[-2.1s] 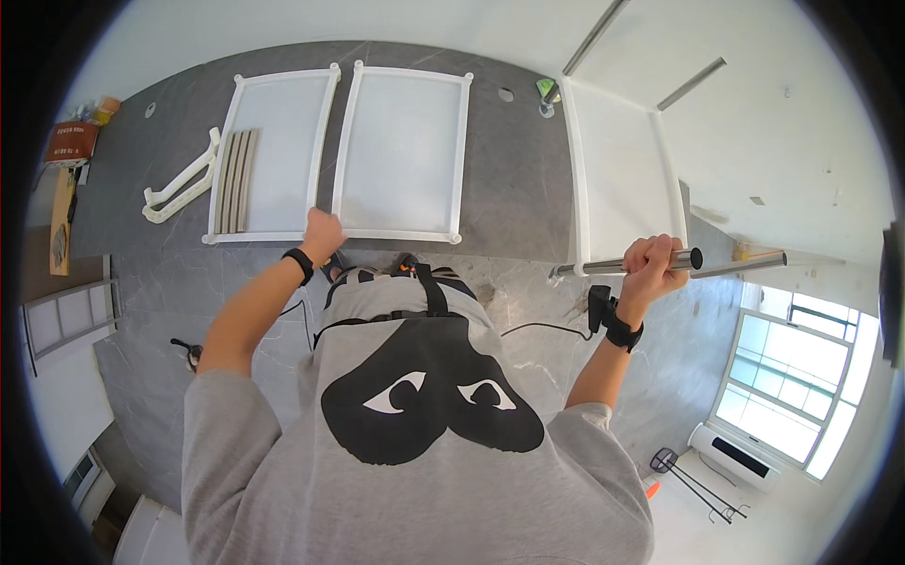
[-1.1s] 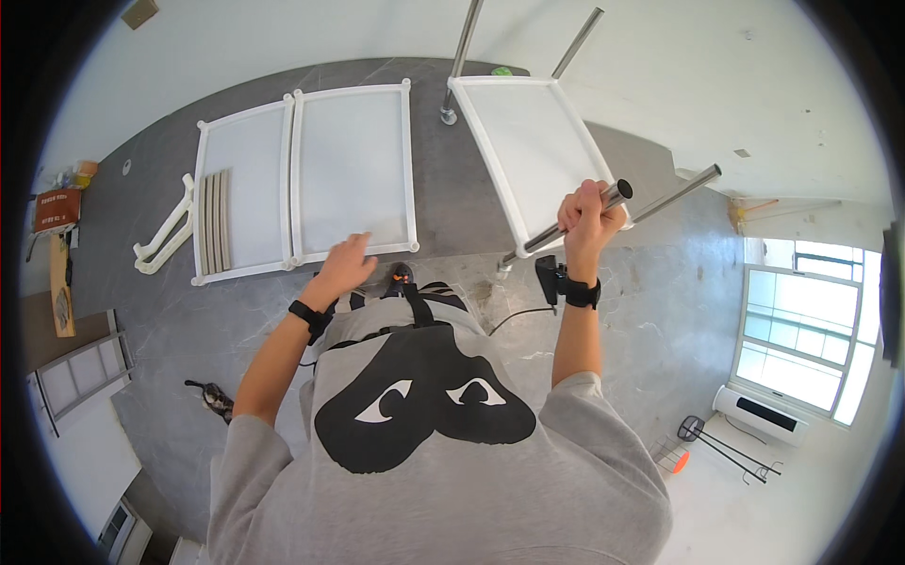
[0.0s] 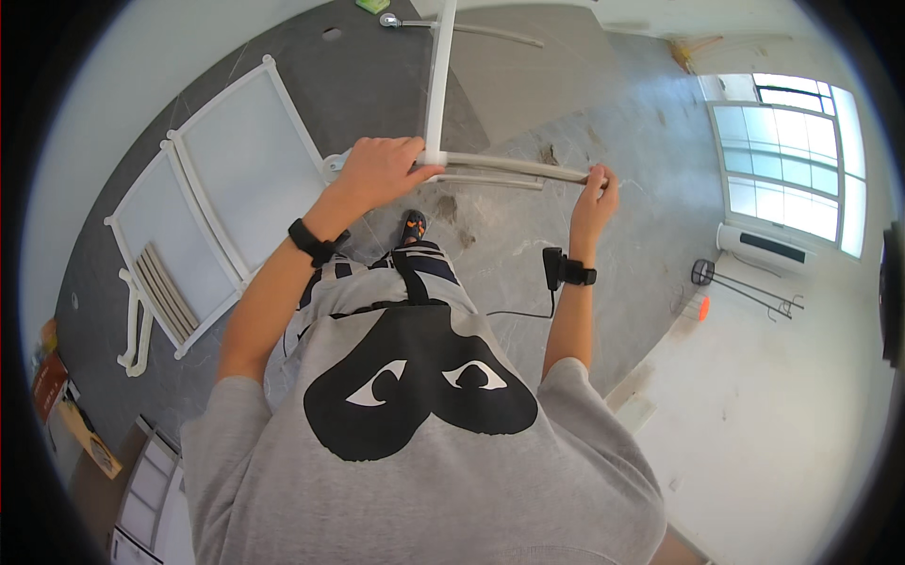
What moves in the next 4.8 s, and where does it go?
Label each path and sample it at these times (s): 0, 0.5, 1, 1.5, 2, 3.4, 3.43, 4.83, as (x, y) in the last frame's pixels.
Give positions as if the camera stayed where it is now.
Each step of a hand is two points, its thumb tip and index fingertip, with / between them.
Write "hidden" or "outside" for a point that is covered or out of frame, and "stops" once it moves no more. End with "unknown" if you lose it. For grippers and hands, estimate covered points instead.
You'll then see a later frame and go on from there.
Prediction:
white shelf tray with caster wheels: (440, 82) (427, 80) (421, 79) (413, 75) (414, 78) (417, 87) (414, 87) (410, 58)
steel tube: (523, 167) (507, 173) (505, 167) (508, 160) (510, 154) (510, 190) (511, 195) (184, 293)
steel tube: (489, 179) (479, 183) (483, 184) (480, 173) (484, 173) (499, 177) (500, 177) (430, 169)
steel tube: (498, 32) (489, 46) (487, 43) (471, 33) stops
left hand: (439, 171)/(409, 161) (422, 145)/(389, 156) (403, 139)/(384, 145) (410, 133)/(383, 153) (413, 135)/(387, 149) (419, 137)/(393, 158) (419, 134)/(394, 155) (218, 319)/(199, 314)
right hand: (594, 172)/(595, 170) (515, 197)/(528, 203) (523, 185)/(533, 186) (527, 170)/(541, 167) (506, 161)/(517, 167) (500, 189)/(488, 206) (498, 190)/(487, 206) (476, 187)/(475, 164)

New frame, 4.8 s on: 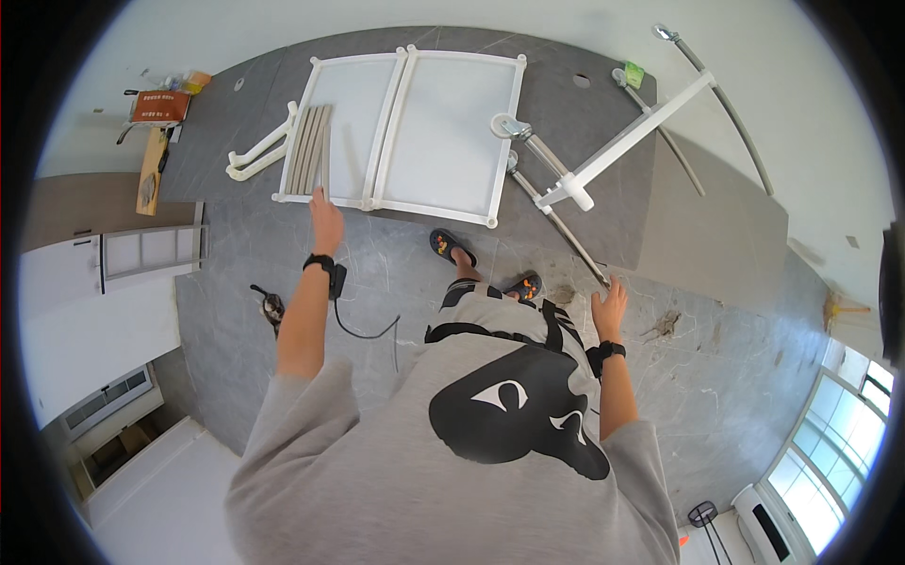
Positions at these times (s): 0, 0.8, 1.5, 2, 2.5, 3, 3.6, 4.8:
white shelf tray with caster wheels: (629, 141) (629, 141) (585, 142) (637, 194) (648, 201) (606, 126) (486, 101) (417, 75)
steel tube: (578, 249) (577, 249) (560, 236) (595, 299) (643, 307) (632, 262) (613, 271) (343, 147)
steel tube: (745, 134) (745, 134) hidden hidden hidden hidden outside outside
steel tube: (683, 162) (683, 162) (685, 163) (695, 207) (690, 214) (702, 167) (643, 38) (601, 17)
left hand: (329, 205)/(320, 188) (340, 180)/(325, 173) (438, 236)/(445, 225) (558, 268)/(560, 238) (584, 292)/(568, 269) (581, 236)/(562, 221) (481, 201)/(474, 209) (352, 163)/(347, 140)
right hand: (600, 292)/(614, 273) (589, 299)/(608, 282) (570, 268)/(576, 268) (606, 326)/(609, 324) (651, 311)/(660, 310) (617, 275)/(622, 284) (604, 283)/(605, 291) (451, 216)/(451, 207)

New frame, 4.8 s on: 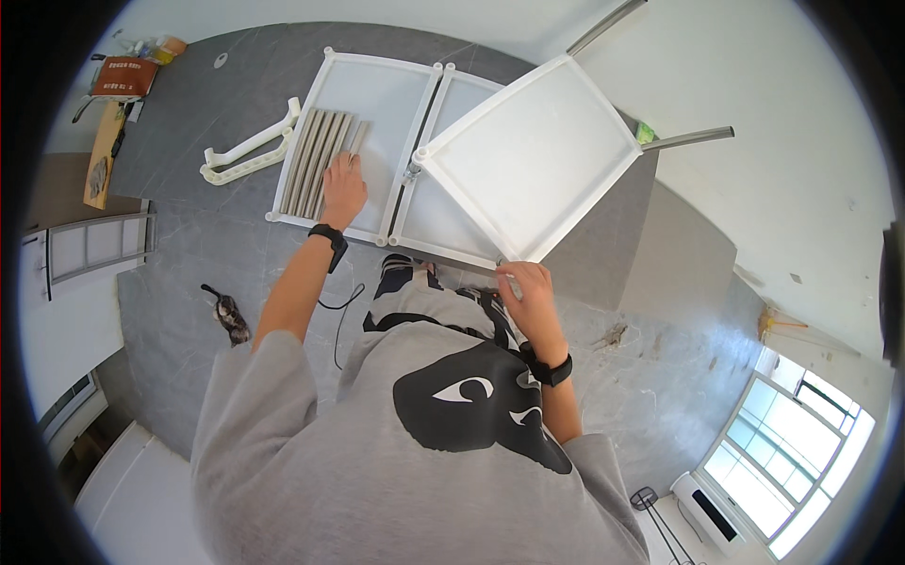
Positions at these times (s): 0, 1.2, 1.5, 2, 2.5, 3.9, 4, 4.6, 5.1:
white shelf tray with caster wheels: (530, 155) (561, 169) (562, 178) (590, 163) (648, 219) (634, 233) (626, 237) (620, 260) (633, 244)
white plastic shelf tray: (460, 177) (460, 177) (460, 177) (460, 177) (460, 177) (460, 177) (460, 177) (460, 177) (481, 153)
steel tube: (608, 25) (638, 44) (658, 67) (746, 101) (613, 331) (581, 352) (582, 359) (581, 386) (601, 364)
steel tube: (689, 138) (701, 156) (706, 188) (737, 244) (748, 243) (746, 258) (743, 255) (739, 280) (743, 280)
left hand: (354, 181)/(351, 154) (365, 195)/(347, 175) (371, 199)/(364, 181) (482, 181)/(478, 135) (574, 302)/(585, 260) (553, 289)/(565, 269) (549, 303)/(559, 278) (518, 275)/(532, 247) (472, 253)/(475, 236)
right hand: (501, 281)/(501, 271) (694, 155)/(697, 146) (698, 194)/(710, 179) (735, 253)/(749, 261) (754, 294)/(760, 299) (750, 317)/(759, 322) (750, 317)/(761, 320) (742, 323)/(751, 326) (742, 320)/(752, 321)

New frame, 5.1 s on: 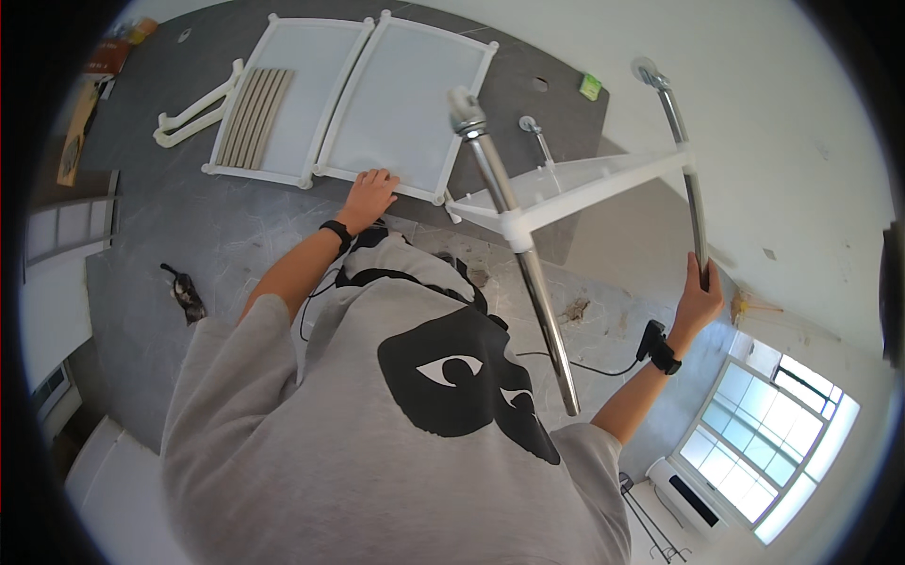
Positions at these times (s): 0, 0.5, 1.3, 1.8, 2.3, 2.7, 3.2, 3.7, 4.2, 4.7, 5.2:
white shelf tray with caster wheels: (568, 191) (572, 195) (576, 172) (574, 176) (568, 171) (562, 162) (565, 147) (567, 153) (561, 144) (566, 159) (575, 172)
steel tube: (550, 332) (566, 329) (595, 339) (553, 329) (553, 309) (576, 302) (584, 287) (589, 295) (600, 282) (553, 279) (415, 240)
steel tube: (699, 230) (697, 233) (682, 225) (679, 274) (696, 293) (702, 268) (708, 239) (704, 237) (704, 219) (704, 197) (699, 187)
left hand: (393, 200)/(395, 182) (387, 210)/(386, 196) (507, 243)/(554, 176) (496, 242)/(540, 218) (504, 239)/(551, 220) (520, 247)/(558, 224) (533, 238)/(559, 217) (537, 252)/(567, 229) (535, 235)/(566, 214) (504, 264)/(545, 241) (419, 253)/(421, 232)
right hand: (693, 255)/(707, 259) (691, 257)/(703, 262) (698, 289)/(714, 274) (528, 383)/(543, 397) (556, 369)/(564, 378) (610, 326)/(610, 345) (608, 303)/(610, 322) (590, 323)/(593, 330) (613, 307)/(619, 310) (529, 300)/(529, 302) (416, 279)/(423, 267)

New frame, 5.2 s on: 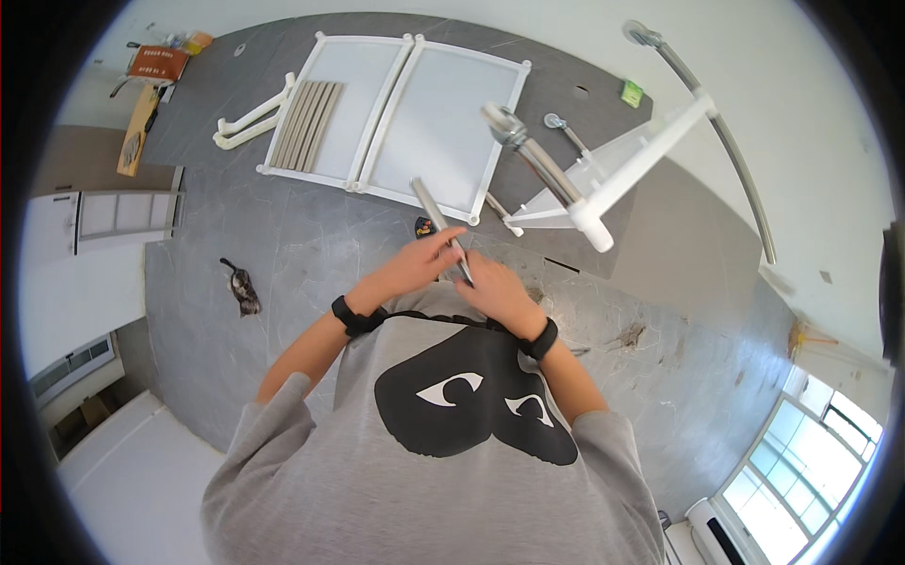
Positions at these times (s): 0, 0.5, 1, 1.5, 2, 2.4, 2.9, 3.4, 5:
white shelf tray with caster wheels: (622, 167) (622, 167) (622, 167) (622, 167) (651, 176) (682, 194) (641, 193) (631, 207) (604, 170)
steel tube: (444, 233) (332, 142) (331, 126) stops
steel tube: (747, 186) (747, 186) (747, 186) (747, 186) (763, 181) (768, 269) (614, 308) (584, 307) (619, 301)
left hand: (458, 254)/(463, 234) (336, 158)/(344, 139) (339, 142)/(343, 124) (335, 150)/(331, 129) (402, 135)/(411, 113) (433, 120)/(446, 98) (573, 217)/(615, 192) (565, 257)/(586, 240) (565, 259)/(578, 241)
right hand: (456, 281)/(465, 271) (474, 260)/(478, 259) (540, 298)/(539, 300) (783, 229)/(793, 238) (757, 199)/(763, 215) (750, 259)/(763, 274) (602, 290)/(611, 301) (561, 305)/(571, 319) (573, 263)/(582, 266)

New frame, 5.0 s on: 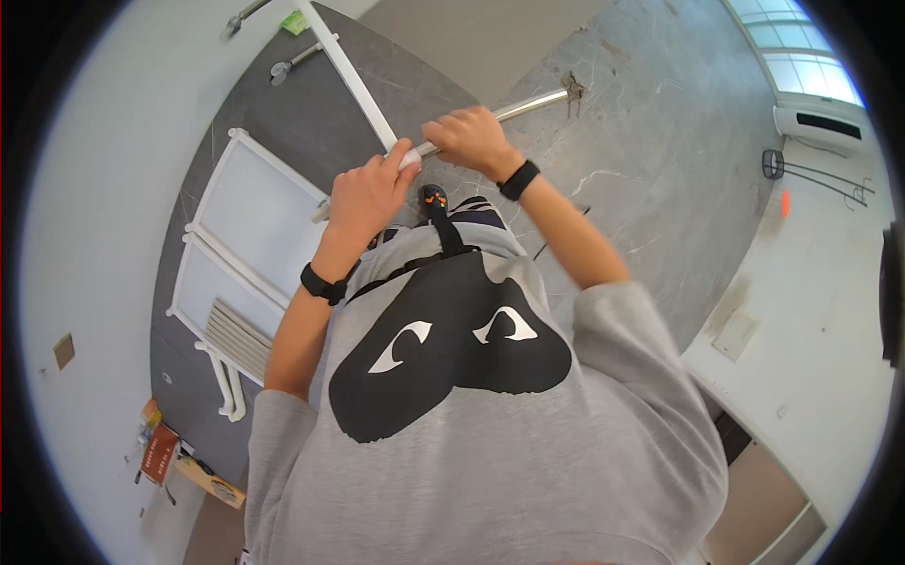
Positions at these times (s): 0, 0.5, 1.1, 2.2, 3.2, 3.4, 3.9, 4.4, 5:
white shelf tray with caster wheels: (353, 82) (355, 85) (345, 83) (358, 85) (355, 90) (353, 94) (359, 86) (353, 86) (367, 95)
steel tube: (495, 116) (495, 124) (491, 110) (500, 107) (487, 122) (491, 119) (493, 107) (477, 95) (465, 94)
right hand: (432, 151)/(440, 142) (433, 181)/(443, 171) (425, 162)/(431, 145) (443, 166)/(450, 157) (426, 172)/(441, 163) (430, 176)/(447, 164) (429, 149)/(436, 139) (424, 147)/(430, 137) (453, 107)/(458, 104)

